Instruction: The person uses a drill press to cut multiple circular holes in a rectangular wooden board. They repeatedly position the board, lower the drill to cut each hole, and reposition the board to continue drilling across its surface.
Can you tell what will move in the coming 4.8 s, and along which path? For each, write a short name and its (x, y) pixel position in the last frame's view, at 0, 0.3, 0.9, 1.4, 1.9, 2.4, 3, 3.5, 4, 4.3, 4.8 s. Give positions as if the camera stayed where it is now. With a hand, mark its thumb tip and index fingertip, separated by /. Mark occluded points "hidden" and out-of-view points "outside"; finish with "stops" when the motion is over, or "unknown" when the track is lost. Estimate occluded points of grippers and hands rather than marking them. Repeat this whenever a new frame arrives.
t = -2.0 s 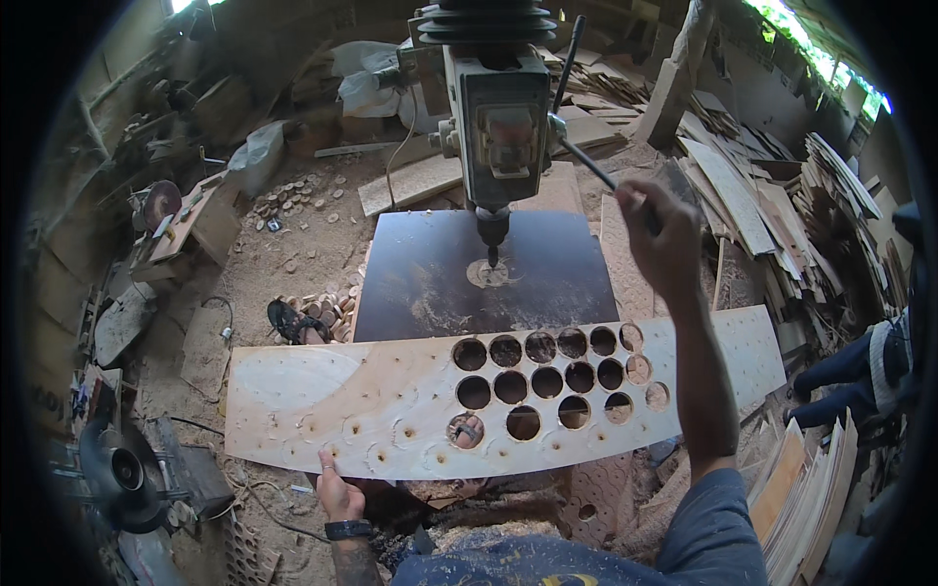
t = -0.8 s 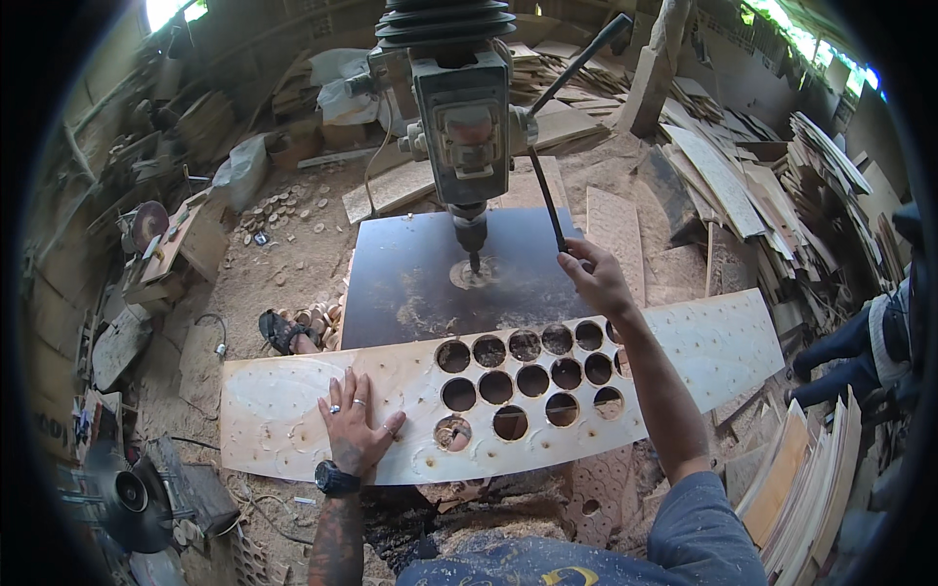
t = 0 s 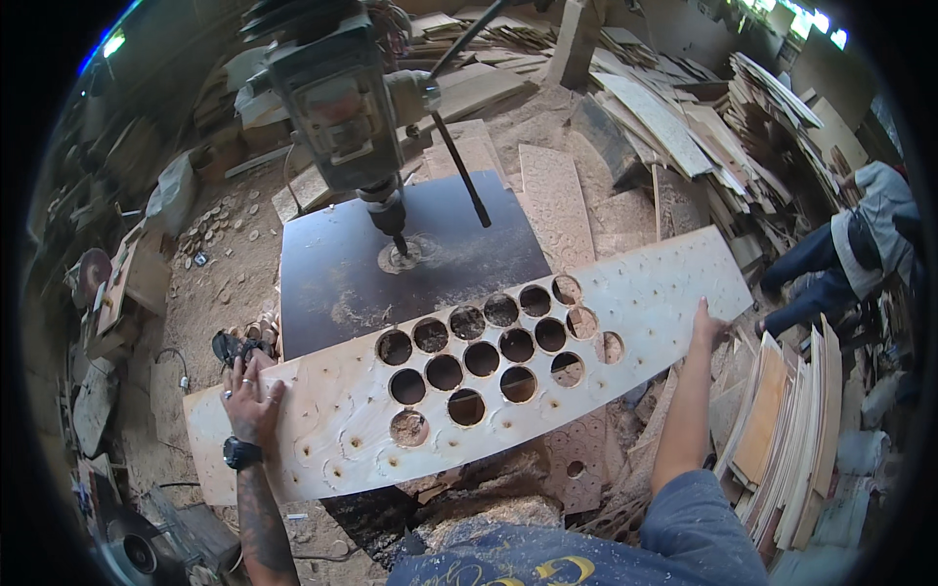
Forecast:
plywood board with round holes: (469, 378) (467, 379) (456, 364) (436, 368) (457, 372) (457, 395) (413, 449) (420, 441) (465, 460) (505, 409) (489, 356)
broken plywood piece with holes: hidden hidden hidden hidden hidden hidden hidden hidden (750, 336) (779, 343) (793, 315)
left hand: (282, 387)/(256, 361) (281, 388)/(261, 364) (290, 374)/(269, 365) (292, 360)/(280, 365) (278, 367)/(261, 380) (282, 385)/(254, 395) (311, 399)/(279, 411) (307, 420)/(297, 445) (383, 453)/(365, 477) (443, 434)/(457, 462) (473, 394)/(491, 427)
right hand: (698, 296)/(731, 318) (690, 306)/(704, 320) (680, 299)/(659, 301) (638, 320)/(621, 325) (752, 291)/(739, 294) (786, 302)/(780, 300) (858, 355)/(856, 329) (807, 285)/(792, 267) (790, 397)/(780, 383) (812, 443)/(806, 424) (815, 440)/(810, 428)

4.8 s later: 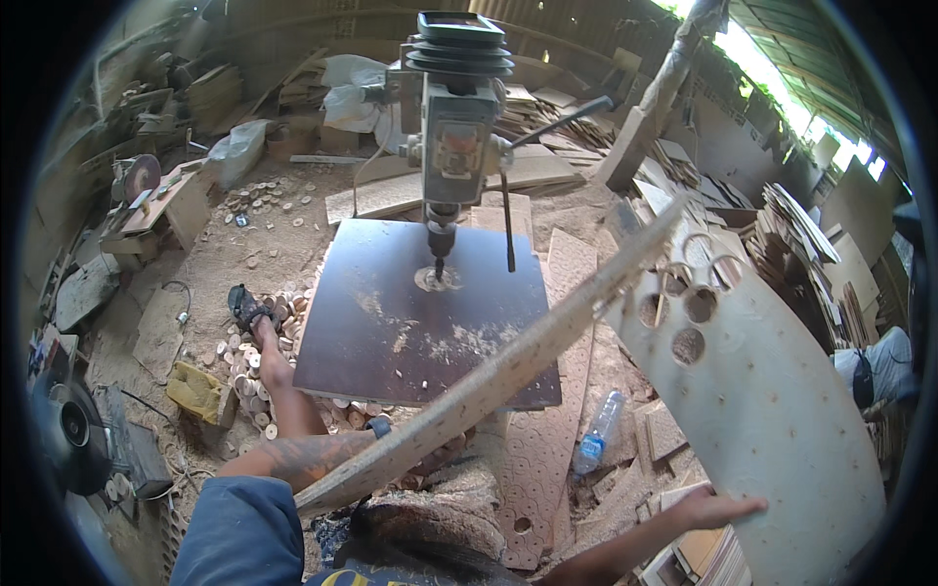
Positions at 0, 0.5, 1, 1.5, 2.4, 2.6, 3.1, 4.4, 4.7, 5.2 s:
plywood board with round holes: (491, 381) (490, 465) (306, 469) (308, 458) (288, 389) (295, 387) (328, 369) (393, 360) (440, 349) (481, 339)
broken plywood piece with holes: (762, 403) (816, 388) (775, 377) (642, 419) (498, 460) stops
drill press feed handle: (506, 179) (506, 179) (506, 179) (506, 179) (506, 179) (506, 179) (550, 157) (565, 87) (566, 80) (563, 93)
left hand: (468, 409)/(474, 444) (417, 400)/(381, 432) (242, 386)/(219, 403) (202, 410)/(195, 434) (219, 389)/(217, 418) (226, 378)/(224, 398) (267, 382)/(269, 386) (262, 377)/(250, 333) (334, 383)/(325, 364) (403, 376)/(397, 366)
right hand: (773, 506)/(770, 506) (846, 434)/(834, 425) (802, 402)/(791, 406) (703, 398)/(699, 414) (587, 279)/(584, 275) (528, 251)/(532, 246) (589, 122)/(591, 143) (565, 41)/(559, 62) (568, 42)/(562, 62) (574, 44)/(562, 65)

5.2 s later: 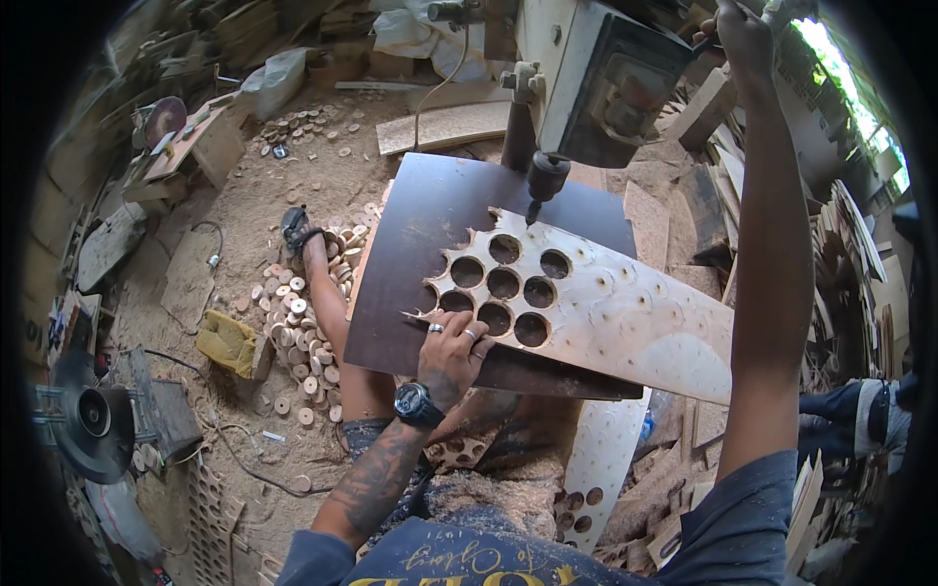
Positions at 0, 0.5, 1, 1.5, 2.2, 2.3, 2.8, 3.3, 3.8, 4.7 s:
plywood board with round holes: (586, 308) (580, 308) (573, 302) (572, 303) (571, 301) (570, 300) (571, 300) (555, 303) (534, 289) (536, 290)
drill press feed handle: (706, 38) (716, 57) (694, 144) (686, 164) (681, 175) (679, 174) (687, 161) (697, 31) (710, 52) (684, 159)
left hand: (491, 343)/(484, 330) (483, 339)/(476, 326) (483, 339)/(477, 327) (483, 340)/(475, 329) (482, 340)/(475, 329) (482, 339)/(474, 330) (484, 339)/(475, 328) (471, 347)/(456, 337) (450, 344)/(432, 332) (455, 345)/(439, 292)
right hand: outside/(710, 6) (743, 0)/(723, 12) (778, 146)/(761, 193) (768, 193)/(741, 235) (754, 218)/(725, 254) (753, 220)/(723, 254) (774, 185)/(749, 230) outside/(718, 0) outside/(734, 14) (776, 200)/(740, 229)

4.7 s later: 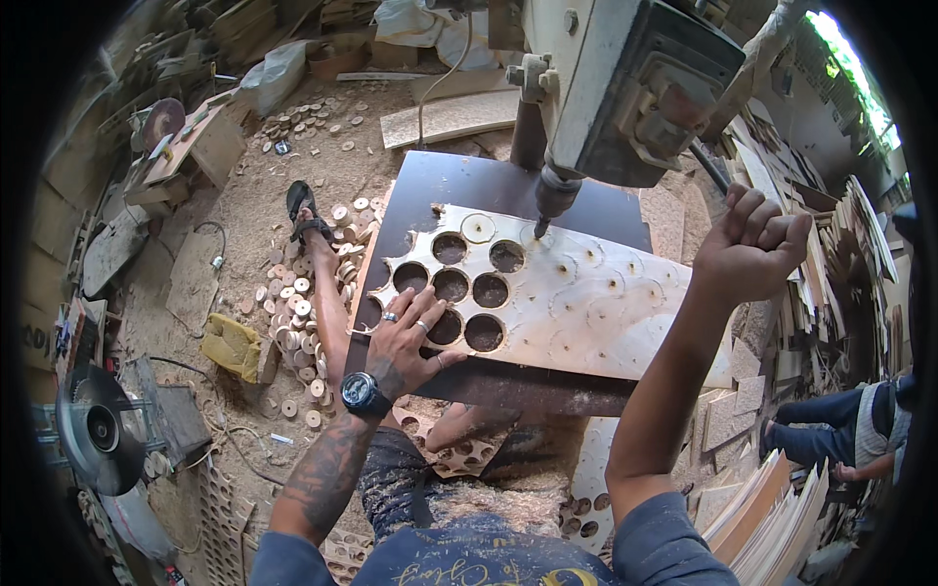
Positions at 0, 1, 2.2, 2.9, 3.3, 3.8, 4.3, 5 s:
plywood board with round holes: (545, 300) (544, 294) (510, 294) (508, 297) (509, 297) (507, 295) (473, 288) (476, 291)
drill press feed handle: (709, 166) (724, 143) (722, 148) (704, 177) (703, 178) (733, 96) (728, 37) (725, 138)
left hand: (459, 358)/(442, 303) (473, 363)/(453, 302) (464, 369)/(445, 305) (468, 368)/(444, 308) (468, 367)/(444, 306) (468, 366)/(444, 305) (407, 365)/(387, 306) (458, 376)/(446, 317)
right hand: (808, 219)/(768, 249) (831, 147)/(802, 186) (825, 158)/(798, 204) (799, 237)/(757, 263) (796, 240)/(752, 265) (799, 34)/(796, 73) outside (827, 131)/(802, 177)

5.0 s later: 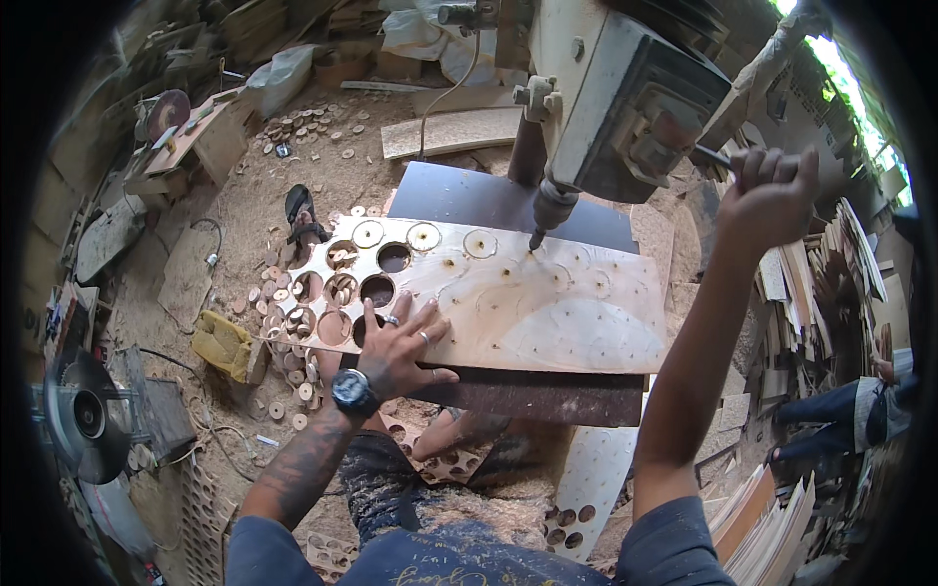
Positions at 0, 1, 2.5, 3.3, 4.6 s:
plywood board with round holes: (472, 299) (469, 300) (475, 298) (396, 295) (320, 276)
drill press feed handle: (714, 157) (689, 193) (724, 62) (713, 52) (715, 51)
left hand: (451, 381)/(441, 323) (456, 375)/(442, 326) (444, 373)/(431, 327) (324, 411)/(301, 326) (302, 394)/(262, 335)
right hand: (811, 149)/(786, 192) (778, 255)/(736, 269) (739, 11)/(740, 35) (726, 1)/(724, 20) (719, 2)/(715, 20)

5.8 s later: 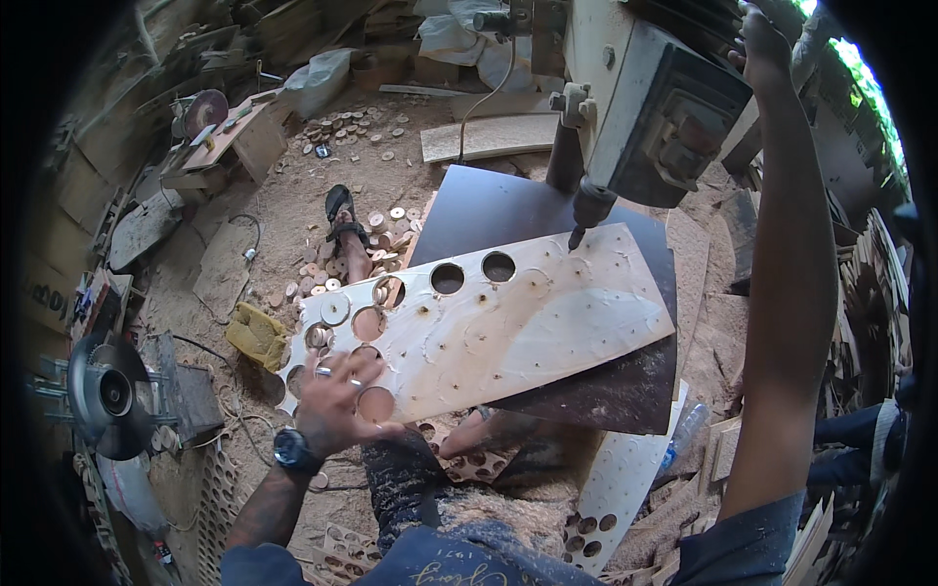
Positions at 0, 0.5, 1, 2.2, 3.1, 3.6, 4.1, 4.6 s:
plywood board with round holes: (476, 330) (478, 330) (480, 328) (494, 326) (490, 336) (496, 336) (503, 343) (504, 343)
drill press feed handle: (740, 51) (744, 57) (740, 58) (733, 50) (733, 56) (730, 52) (743, 99) (721, 175)
left hand: (394, 421)/(375, 359) (328, 296)/(312, 291) (350, 313)/(337, 289) (358, 304)/(336, 300) (339, 327)/(347, 323) (357, 315)/(358, 304) (371, 329)/(356, 330) (387, 335)/(360, 345)
right hand: outside/(736, 11) (747, 7)/(745, 17) (746, 5)/(746, 18) outside/(735, 12) outside/(740, 13) outside/(743, 13) (781, 27)/(777, 53) (805, 208)/(774, 245)

